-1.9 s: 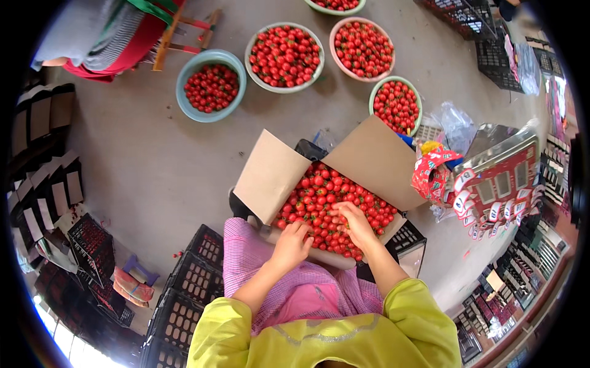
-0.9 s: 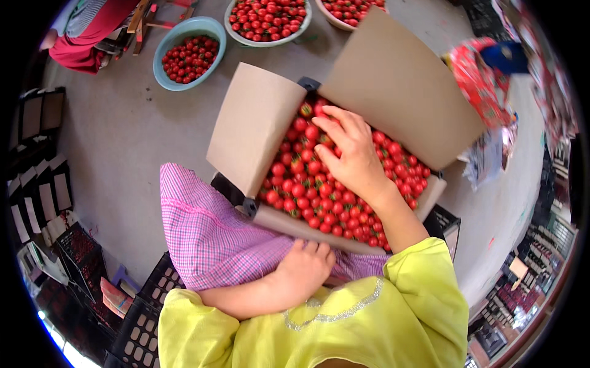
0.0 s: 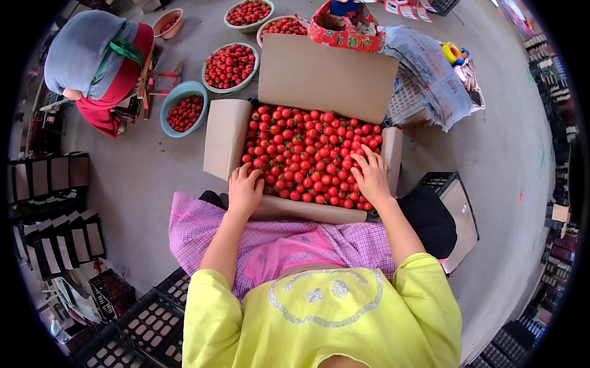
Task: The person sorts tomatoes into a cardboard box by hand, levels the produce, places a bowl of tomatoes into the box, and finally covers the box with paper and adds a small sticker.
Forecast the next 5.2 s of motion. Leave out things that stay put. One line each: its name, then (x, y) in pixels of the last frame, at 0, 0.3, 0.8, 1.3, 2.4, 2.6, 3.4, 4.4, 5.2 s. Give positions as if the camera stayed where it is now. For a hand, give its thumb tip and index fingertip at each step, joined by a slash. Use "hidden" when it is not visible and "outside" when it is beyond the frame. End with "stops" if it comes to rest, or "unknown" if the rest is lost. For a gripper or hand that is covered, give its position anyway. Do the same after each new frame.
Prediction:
left hand: (263, 182)/(261, 170) (297, 211)/(299, 205) (299, 254)/(294, 253) (307, 260)/(303, 253) (308, 166)/(305, 159) (306, 174)/(304, 167) (278, 172)/(288, 173) (291, 185)/(298, 185) (268, 173)/(282, 173)
right hand: (355, 169)/(355, 155) (351, 171)/(351, 160) (341, 253)/(348, 252) (336, 259)/(339, 258) (361, 179)/(355, 181) (358, 184)/(354, 182) (315, 163)/(314, 154) (292, 155)/(288, 150) (263, 155)/(261, 149)

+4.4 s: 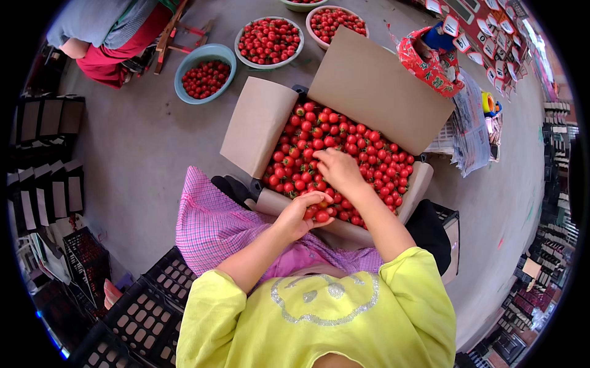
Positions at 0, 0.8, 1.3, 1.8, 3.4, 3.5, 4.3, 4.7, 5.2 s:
handful of cherry tomatoes: (317, 212) (308, 200) (312, 203) (312, 195) (323, 201) (322, 201) (326, 205) (324, 197) (316, 217)
left hand: (322, 196)/(329, 198) (302, 178)/(318, 183) (308, 181)/(323, 185) (305, 174)/(325, 174) (316, 183)/(338, 181) (316, 182)/(338, 181) (315, 182)/(334, 184) (308, 188)/(328, 187) (307, 197)/(329, 194)
right hand: (325, 161)/(322, 154) (301, 157)/(299, 148) (330, 169)/(326, 158) (326, 131)/(323, 120) (326, 111)/(326, 107) (324, 113)/(325, 106) (332, 207)/(333, 197) (309, 228)/(314, 215) (352, 224)/(357, 211)

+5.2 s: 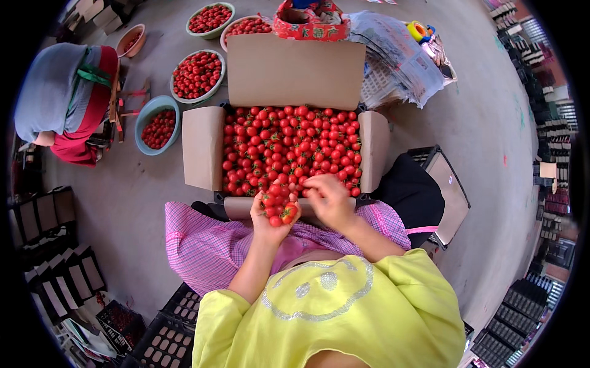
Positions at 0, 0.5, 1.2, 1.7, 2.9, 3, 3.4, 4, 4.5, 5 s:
handful of cherry tomatoes: (277, 205) (260, 206) (251, 207) (246, 208) (265, 209) (262, 208) (233, 187) (247, 165) (123, 225) (54, 270)
small bunch of cherry tomatoes: hidden hidden (327, 175) (324, 172) hidden hidden (340, 140) (321, 165) (285, 211) hidden
left hand: (261, 191)/(280, 181) (241, 196)/(259, 182) (231, 196)/(245, 181) (227, 198)/(238, 182) (245, 197)/(262, 183) (243, 195)/(259, 182) (211, 176)/(225, 158) (235, 151)/(260, 147) (113, 211)/(125, 195) (52, 270)/(51, 257)
right hand: (310, 198)/(308, 183) (326, 180)/(323, 170) (319, 179)/(316, 173) (331, 152)/(305, 162) (283, 205)/(280, 189) (306, 189)/(299, 182) (338, 142)/(332, 136) (307, 159)/(298, 165) (289, 175)/(275, 203) unknown

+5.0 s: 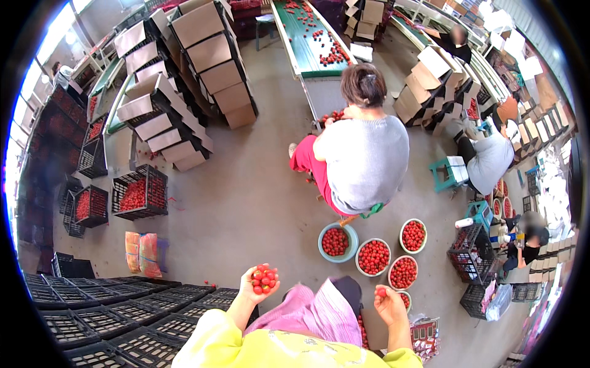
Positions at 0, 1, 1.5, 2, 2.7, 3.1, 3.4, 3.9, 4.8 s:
handful of cherry tomatoes: (264, 279) (331, 136) hidden hidden hidden hidden hidden hidden hidden
small bunch of cherry tomatoes: (381, 293) (361, 233) (343, 222) (366, 276) hidden hidden hidden hidden hidden
left hand: (256, 267)/(266, 266) (333, 126)/(336, 131) (303, 149)/(302, 152) (284, 208)/(279, 209) (280, 223)/(276, 222) (293, 225)/(290, 222) (329, 260)/(331, 258) (340, 316)/(345, 321) (358, 333)/(360, 341)
right hand: (389, 290)/(380, 288) (365, 231)/(357, 229) (348, 223)/(345, 219) (372, 278)/(372, 275) (306, 294)/(311, 300) (279, 309)/(273, 309) (302, 329)/(301, 329) (329, 331)/(333, 336) (339, 343)/(343, 350)

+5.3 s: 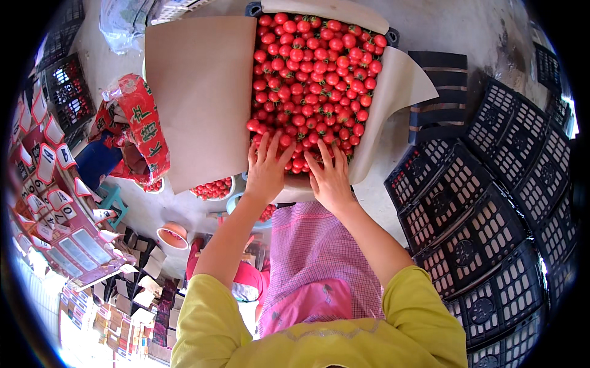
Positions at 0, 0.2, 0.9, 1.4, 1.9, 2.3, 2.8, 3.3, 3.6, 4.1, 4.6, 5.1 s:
left hand: (281, 166)/(294, 143) (267, 167)/(279, 149) (302, 147)/(304, 126) (280, 146)/(288, 120) (300, 133)/(305, 108) (308, 151)/(318, 152) (280, 137)/(288, 101) (271, 75)/(283, 42) (278, 120)/(295, 89) (282, 103)/(289, 83) (318, 93)/(312, 84) (305, 74)/(300, 64)
right hand: (316, 175)/(311, 154) (337, 170)/(333, 156) (323, 163)/(321, 142) (305, 151)/(304, 122) (322, 135)/(322, 123) (315, 170)/(317, 162) (300, 149)/(302, 125) (329, 67)/(331, 43) (313, 124)/(316, 97) (339, 105)/(337, 95) (345, 78)/(343, 63) (321, 73)/(319, 58)

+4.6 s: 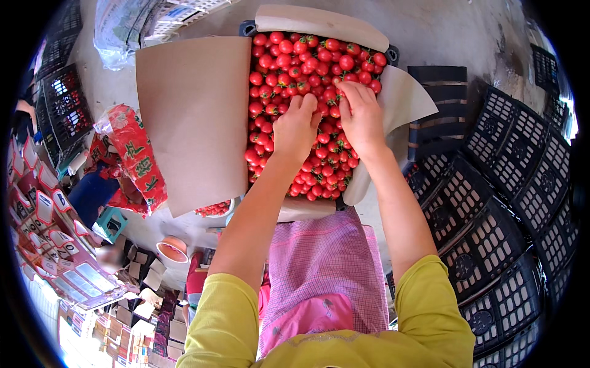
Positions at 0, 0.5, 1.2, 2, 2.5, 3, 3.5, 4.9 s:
handful of cherry tomatoes: hidden hidden hidden hidden (299, 146) (277, 176) (268, 189) (277, 208)
left hand: (316, 114)/(310, 106) (303, 94)/(298, 83) (301, 82)/(289, 74) (303, 53)/(290, 41) (294, 135)/(311, 124) (262, 163)/(279, 158) (254, 181)/(271, 172) (264, 200)/(276, 186)
right hand: (344, 99)/(342, 83) (320, 93)/(317, 78) (324, 67)/(329, 58) (327, 62)/(332, 57) (344, 117)/(335, 111) (292, 95)/(284, 80) (278, 114)/(280, 102) (348, 146)/(347, 137)

